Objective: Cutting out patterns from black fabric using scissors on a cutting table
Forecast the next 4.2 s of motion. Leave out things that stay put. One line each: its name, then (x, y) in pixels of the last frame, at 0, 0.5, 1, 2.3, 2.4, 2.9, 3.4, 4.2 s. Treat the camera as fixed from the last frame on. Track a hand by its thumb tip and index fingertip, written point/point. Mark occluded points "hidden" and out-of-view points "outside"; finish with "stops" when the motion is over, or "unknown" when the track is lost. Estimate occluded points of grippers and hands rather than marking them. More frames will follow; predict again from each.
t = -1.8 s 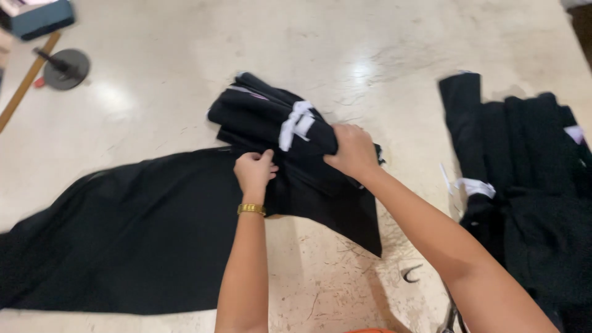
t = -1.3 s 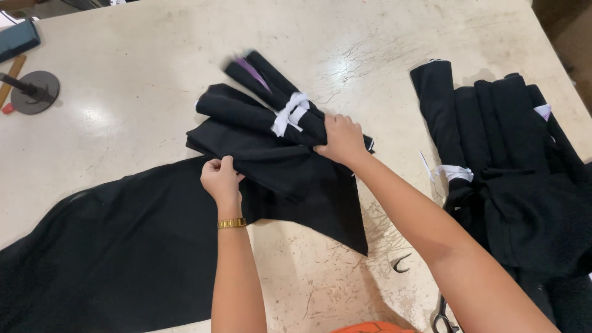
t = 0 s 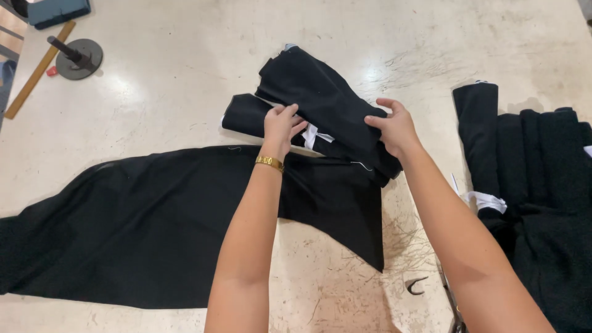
black fabric bundle tied with white strip: (301, 132) (255, 116) (273, 69) (383, 146) stops
small loose black fabric pieces: (322, 100) (324, 109) (323, 87) (330, 87) stops
long black fabric panel: (162, 227) (162, 227) (162, 227) (162, 227) (180, 232) (180, 263) (182, 263) (194, 267)
left hand: (298, 103)/(284, 107) (299, 115)/(290, 121) (298, 97)/(289, 95) (307, 282)/(307, 246) (250, 257)/(240, 227) (233, 307)/(220, 279) (234, 307)/(220, 279) (252, 300)/(235, 271)
right hand: (364, 121)/(380, 101) (368, 134)/(377, 111) (356, 133)/(369, 113) (373, 263)/(376, 244) (374, 261)/(378, 247) (398, 282)/(407, 287) (423, 320)/(444, 312) (370, 249)/(396, 223)

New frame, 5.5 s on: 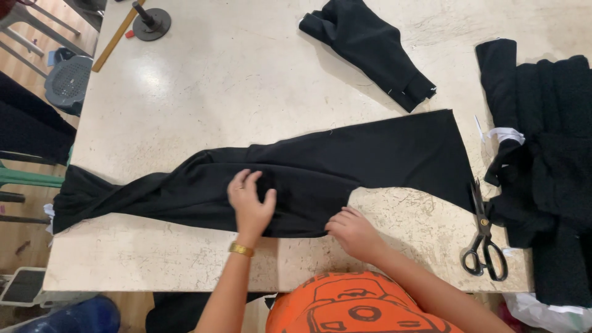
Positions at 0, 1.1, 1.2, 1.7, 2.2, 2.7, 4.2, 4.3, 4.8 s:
long black fabric panel: (268, 185) (284, 223) (285, 223) (286, 224) (266, 179) (258, 225) (255, 234) (255, 234) (254, 229)
left hand: (273, 192)/(260, 175) (253, 225)/(230, 213) (240, 215)/(225, 214) (257, 216)/(235, 206) (240, 219)/(212, 190) (340, 226)/(336, 213) (348, 241)/(342, 238) (346, 240)/(340, 238) (331, 236)/(326, 239)
right hand: (328, 232)/(327, 228) (421, 194)/(424, 176) (414, 179)/(416, 157) (379, 148)/(374, 132) (455, 136)/(447, 130) (442, 214)/(437, 214) (452, 211)/(448, 210) (449, 210)/(448, 209) (455, 197)/(450, 194)

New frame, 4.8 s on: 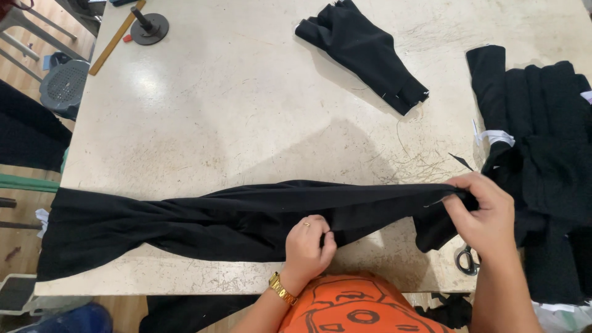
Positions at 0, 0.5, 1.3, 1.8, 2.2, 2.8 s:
long black fabric panel: (254, 220) (258, 218) (261, 203) (272, 203) (278, 217) (271, 221)
left hand: (329, 232)/(324, 236) (316, 231)/(322, 231) (278, 238)/(278, 231) (209, 250)/(220, 245) (213, 226)/(228, 191) (179, 227)/(187, 219)
right hand: (450, 192)/(445, 189) (461, 183)/(455, 177) (459, 143)/(457, 140) (515, 139)/(510, 137) unknown

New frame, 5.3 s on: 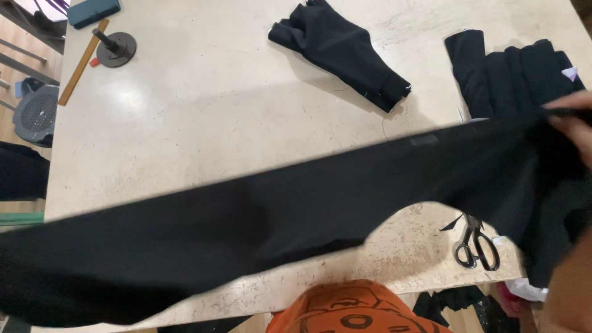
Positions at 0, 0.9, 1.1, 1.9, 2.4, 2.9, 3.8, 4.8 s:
long black fabric panel: (259, 220) (257, 199) (249, 197) stops
black-handled tailor's scissors: (474, 231) (474, 231) (474, 231) (470, 226) (398, 306) (383, 277) (377, 262) (366, 224)
left hand: (53, 191)/(52, 193) (233, 162)/(210, 141) (313, 208)/(294, 179) (335, 229)/(317, 195) (343, 236)/(325, 203) stops
right hand: (552, 115)/(544, 106) (328, 253)/(326, 217) (369, 236)/(384, 202) (465, 262)/(476, 249) (407, 329)/outside (386, 297)/(398, 309) (372, 287)/(379, 289) (360, 243)/(370, 255)

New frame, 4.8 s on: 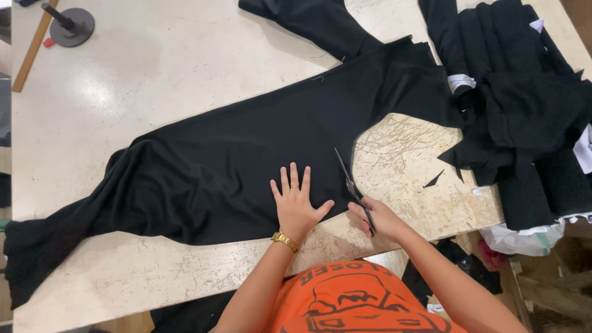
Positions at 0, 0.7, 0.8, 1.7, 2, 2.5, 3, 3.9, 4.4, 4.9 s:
long black fabric panel: (236, 171) (236, 171) (236, 171) (236, 171) (236, 171) (236, 171) (236, 171) (236, 171) (189, 176) (182, 176)
curved black fabric cut piece: hidden hidden hidden hidden hidden hidden hidden hidden (389, 137) (387, 152)
black-handled tailor's scissors: (352, 187) (344, 170) (344, 170) (332, 145) (329, 137) (322, 120) (314, 105) (325, 104) (369, 167) (464, 170)
left hand: (333, 203)/(308, 168) (332, 204)/(307, 168) (332, 205)/(306, 167) (331, 205)/(305, 166) (331, 203)/(305, 166) (331, 204)/(305, 167) (330, 204)/(305, 166) (328, 200)/(304, 166) (303, 180)/(279, 154) (337, 180)/(318, 157)
right hand: (348, 204)/(359, 216) (338, 181)/(349, 196) (339, 186)/(351, 197) (332, 157)/(343, 174) (330, 152)/(340, 164) (322, 133)/(333, 149) (315, 116)/(328, 135) (332, 129)/(347, 116) (372, 194)/(383, 198) (446, 194)/(465, 201)

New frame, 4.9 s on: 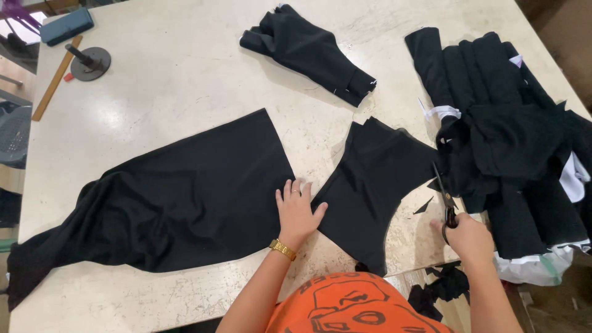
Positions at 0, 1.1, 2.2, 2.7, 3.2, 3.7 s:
curved black fabric cut piece: (375, 180) (373, 170) (507, 201) (500, 207) stops
curved black fabric cut piece: hidden (338, 177) (364, 181) (360, 181) stops
left hand: (326, 206)/(309, 184) (330, 219)/(325, 216) (307, 208)/(308, 210) (301, 208)/(301, 204) (297, 210)/(283, 198) (305, 217)/(315, 209)
right hand: (434, 222)/(454, 228) (322, 231)/(333, 225) (562, 208)/(559, 210) (372, 235)/(371, 212) (367, 229)/(368, 222) (400, 224)/(401, 225)

